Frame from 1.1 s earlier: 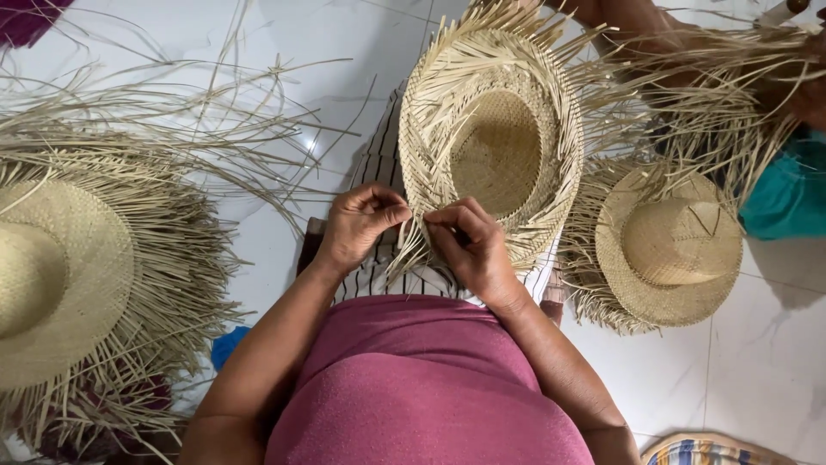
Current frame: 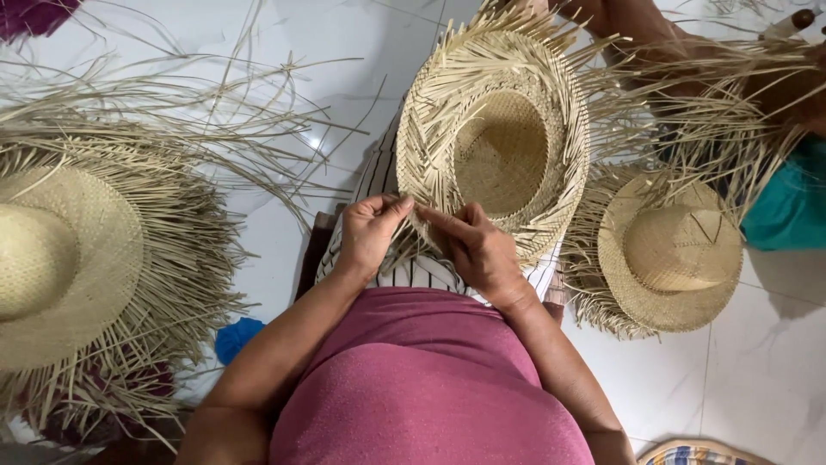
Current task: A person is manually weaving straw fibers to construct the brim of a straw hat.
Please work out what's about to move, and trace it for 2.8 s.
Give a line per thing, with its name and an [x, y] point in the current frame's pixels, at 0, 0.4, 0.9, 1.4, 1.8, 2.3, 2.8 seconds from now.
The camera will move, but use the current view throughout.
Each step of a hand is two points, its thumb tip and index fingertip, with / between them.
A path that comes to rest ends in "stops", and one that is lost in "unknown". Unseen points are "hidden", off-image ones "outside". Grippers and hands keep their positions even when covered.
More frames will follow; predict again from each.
unfinished straw hat with inward-folded fibers: [493, 145] [491, 145] [491, 149] [501, 148] [495, 146] [511, 135] [511, 145]
left hand: [415, 196]/[414, 207] [413, 195]/[412, 204] [410, 195]/[407, 201] [419, 208]/[414, 204] [404, 188]/[404, 208] [412, 214]/[388, 227] [415, 236]/[416, 217]
right hand: [448, 234]/[423, 212] [467, 250]/[444, 225] [528, 225]/[532, 198] [477, 226]/[478, 219] stops

